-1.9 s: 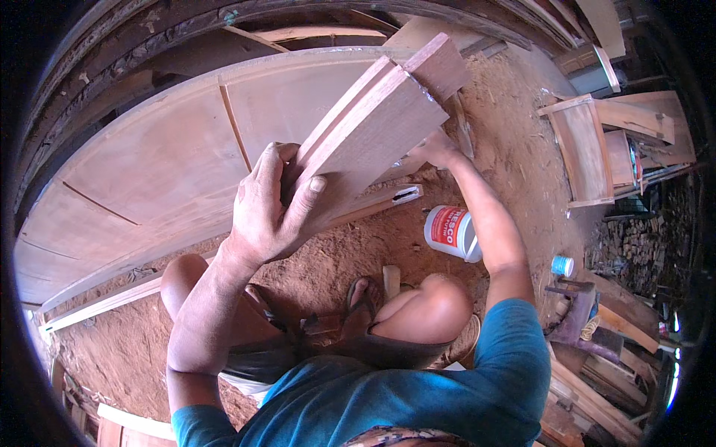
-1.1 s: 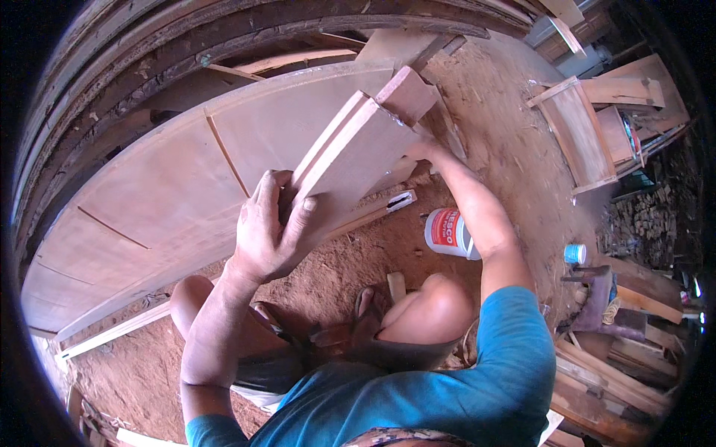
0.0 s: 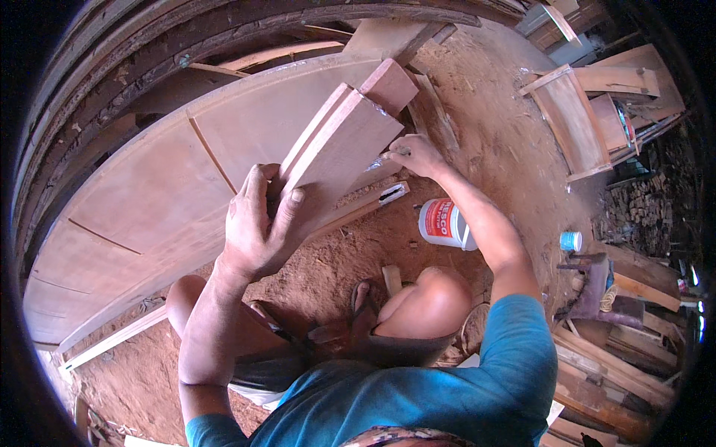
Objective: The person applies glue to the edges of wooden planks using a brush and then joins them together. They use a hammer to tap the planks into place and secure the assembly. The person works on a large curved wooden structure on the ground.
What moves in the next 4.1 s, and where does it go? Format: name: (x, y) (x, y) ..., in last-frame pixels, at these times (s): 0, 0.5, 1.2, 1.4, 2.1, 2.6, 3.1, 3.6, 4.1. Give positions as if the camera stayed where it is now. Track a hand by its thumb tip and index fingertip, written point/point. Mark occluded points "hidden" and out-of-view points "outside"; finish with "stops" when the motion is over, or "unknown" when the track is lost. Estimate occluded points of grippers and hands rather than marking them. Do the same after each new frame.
putty knife glue spreader: (387, 158) (394, 148) (383, 176) (397, 168) (405, 172) (394, 173) (395, 189) (384, 189) (385, 179)
left hand: (301, 192)/(281, 175) (308, 198)/(288, 180) (303, 201)/(283, 186) (302, 199)/(282, 183) (306, 204)/(286, 187) stops
right hand: (391, 158)/(393, 149) (389, 151)/(390, 147) (395, 201)/(388, 186) (406, 196)/(401, 176) (413, 201)/(419, 181) (407, 193)/(407, 174) (395, 198)/(401, 180) (397, 209)/(400, 189) (400, 199)/(399, 179)

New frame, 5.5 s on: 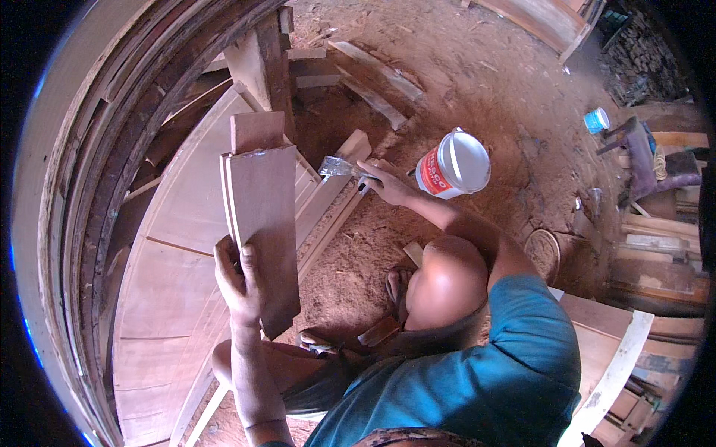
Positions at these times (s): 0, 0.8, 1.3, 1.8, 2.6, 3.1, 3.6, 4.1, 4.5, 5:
short grooved wooden plank with tenon: (264, 218) (260, 223) (273, 216) (265, 219) (265, 217) (263, 222) (270, 213) (263, 192) (276, 229) (262, 236)
putty knife glue spreader: (345, 169) (340, 182) (357, 161) (349, 170) (355, 164) (353, 168) (468, 106) (470, 119) (410, 100) (328, 194)
left hand: (246, 248)/(239, 238) (242, 252)/(233, 243) (252, 243)/(246, 234) (244, 247)/(237, 239) (246, 246)/(238, 238) (244, 248)/(237, 239) (248, 245)/(240, 234) (252, 247)/(244, 232) (266, 262)/(258, 236) (255, 270)/(246, 244)
right hand: (370, 181)/(360, 163) (356, 190)/(354, 178) (372, 172)/(370, 159) (367, 181)/(362, 165) (375, 176)/(370, 160) (371, 181)/(369, 164) (456, 129)/(456, 129) (461, 136)/(460, 133) (425, 147)/(417, 136) (365, 217)/(338, 188)

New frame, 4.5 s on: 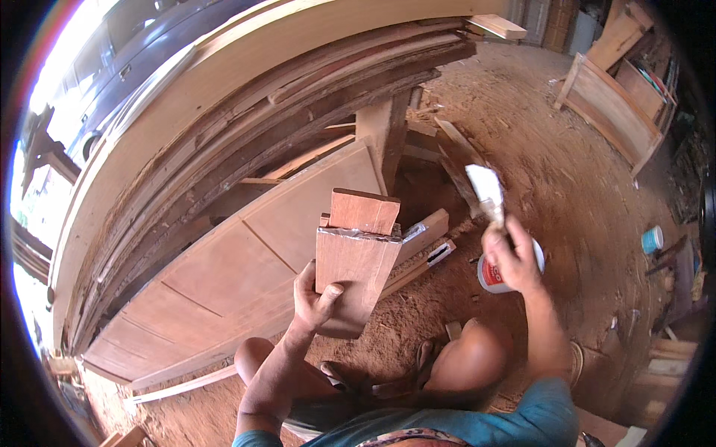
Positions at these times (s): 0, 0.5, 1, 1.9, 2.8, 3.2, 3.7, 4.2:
short grooved wooden plank with tenon: (354, 266) (341, 267) (347, 272) (351, 244) (305, 299) (264, 285) (272, 291) (303, 292)
putty knife glue spreader: (490, 199) (412, 253) (426, 243) (388, 242) (270, 254) (308, 305) (271, 297) (293, 233)
left hand: (338, 288)/(333, 266) (327, 290)/(322, 268) (331, 295)/(327, 270) (355, 274)/(327, 268) (307, 264)/(327, 267) (289, 271)/(305, 273) (295, 268)/(309, 271) (302, 275)/(316, 274)
right hand: (492, 239)/(488, 229) (434, 279)/(422, 251) (458, 262)/(434, 235) (409, 283)/(404, 247) (309, 290)/(289, 256) (343, 319)/(329, 302) (285, 304)/(306, 318) (339, 235)/(323, 224)

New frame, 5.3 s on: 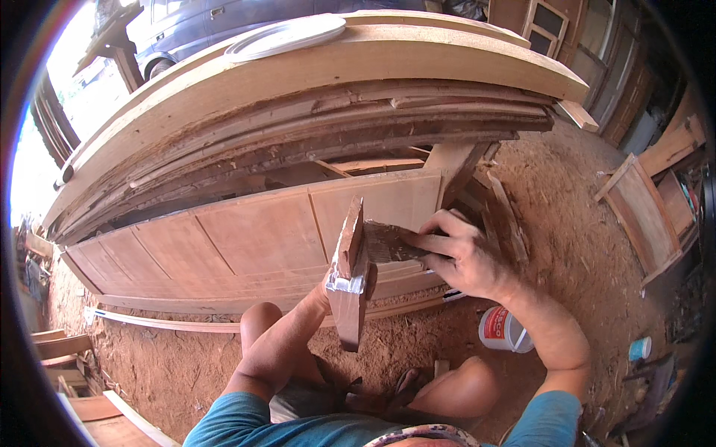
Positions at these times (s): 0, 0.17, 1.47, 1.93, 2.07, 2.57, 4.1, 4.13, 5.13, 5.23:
short grooved wooden plank with tenon: (350, 282) (356, 285) (335, 276) (354, 276) (379, 271) (413, 265) (516, 206) (515, 205) (480, 214) (481, 216)
putty knife glue spreader: (397, 244) (410, 234) (432, 245) (516, 230) (552, 264) (542, 307) (540, 226) (539, 226) (509, 222) (510, 223)
large grooved wooden door panel: (241, 246) (241, 246) (241, 246) (241, 246) (241, 246) (241, 246) (303, 248) (302, 249) (315, 270) (319, 272)
left hand: (362, 275)/(369, 265) (360, 264)/(370, 257) (335, 257)/(356, 262) (349, 263)/(365, 260) (348, 250)/(364, 256) (376, 244)/(381, 263) (376, 191)/(356, 173) (375, 191)/(357, 176) (382, 234)/(365, 220) (382, 236)/(366, 221)
right hand: (430, 254)/(412, 239) (455, 236)/(428, 225) (463, 261)/(453, 254) (504, 269)/(509, 248) (533, 277)/(540, 265) (532, 317)/(538, 311) (534, 213)/(529, 210) (532, 212)/(527, 210) (502, 213)/(497, 215) (501, 214)/(498, 216)

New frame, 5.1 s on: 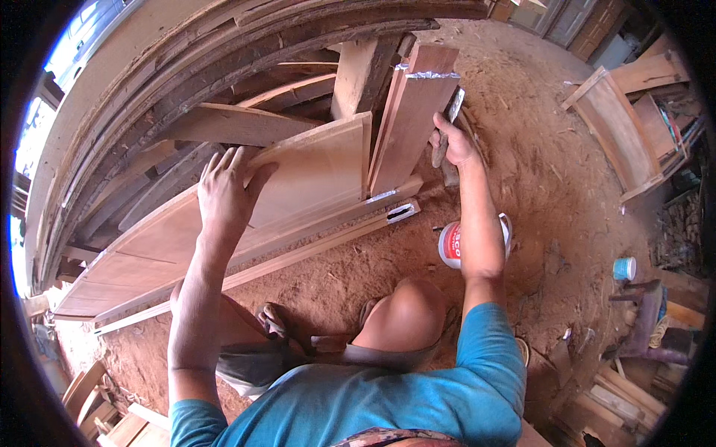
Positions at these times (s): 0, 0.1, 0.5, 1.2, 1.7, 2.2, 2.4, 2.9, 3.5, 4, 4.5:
short grooved wooden plank with tenon: (411, 121) (412, 122) (413, 134) (397, 149) (393, 135) (395, 125) (373, 125) (391, 128) (377, 145) (386, 127) (388, 124)
putty knife glue spreader: (447, 126) (449, 128) (448, 140) (432, 156) (448, 162) (532, 236) (490, 219) (501, 95) hidden (626, 189) (524, 270)
round white bucket lid: (136, 9) (136, 9) (136, 9) (136, 9) (136, 9) (136, 9) (136, 9) (136, 9) outside (574, 125) (498, 245)
large grooved wooden door panel: (241, 218) (244, 219) (248, 221) (255, 216) (263, 212) (207, 215) (185, 209) (188, 224) (175, 232) (273, 196) (276, 192)
left hand: (273, 167)/(253, 155) (273, 168)/(254, 156) (272, 172)/(255, 162) (272, 181)/(254, 173) (370, 137)/(351, 110) (362, 115)/(349, 101) (362, 111)/(351, 96) (368, 108)/(357, 97) (366, 109)/(357, 96) (358, 109)/(346, 89) (363, 112)/(354, 96)
right hand: (436, 116)/(433, 119) (436, 118)/(433, 120) (434, 134)/(433, 135) (417, 151)/(418, 154) (427, 177)/(438, 173) (503, 235)/(509, 230) (487, 231)/(494, 224) (473, 123)/(482, 131) outside (597, 171)/(590, 166) (509, 266)/(501, 274)

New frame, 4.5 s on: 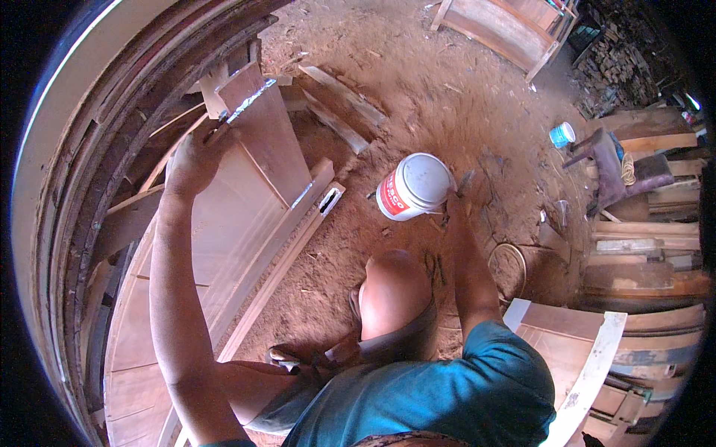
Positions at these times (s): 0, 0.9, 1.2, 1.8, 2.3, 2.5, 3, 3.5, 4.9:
putty knife glue spreader: (462, 187) (395, 158) (399, 161) (416, 172) stops
large grooved wooden door panel: (207, 251) (205, 243) (207, 248) (202, 243) (219, 233) (216, 232) (214, 237) (202, 262) (156, 326)
weathered scrap wood board: (336, 123) (336, 123) (336, 123) (336, 123) (328, 106) (320, 107) (323, 100) (341, 111) (304, 70)
left hand: (238, 134)/(225, 125) (226, 138)/(214, 128) (228, 140)/(216, 130) (231, 143)/(215, 134) (236, 156)/(217, 145) (234, 157)/(213, 144) (237, 158)/(215, 144) (243, 148)/(226, 139) (261, 144)/(241, 137)
right hand: (448, 191)/(444, 201) (388, 172)/(402, 160) (395, 176)/(410, 162) (364, 144)/(374, 134) (342, 149)/(348, 144) (335, 151)/(344, 140) (335, 141)/(340, 137) (356, 152)/(358, 147) (449, 132)/(445, 115)

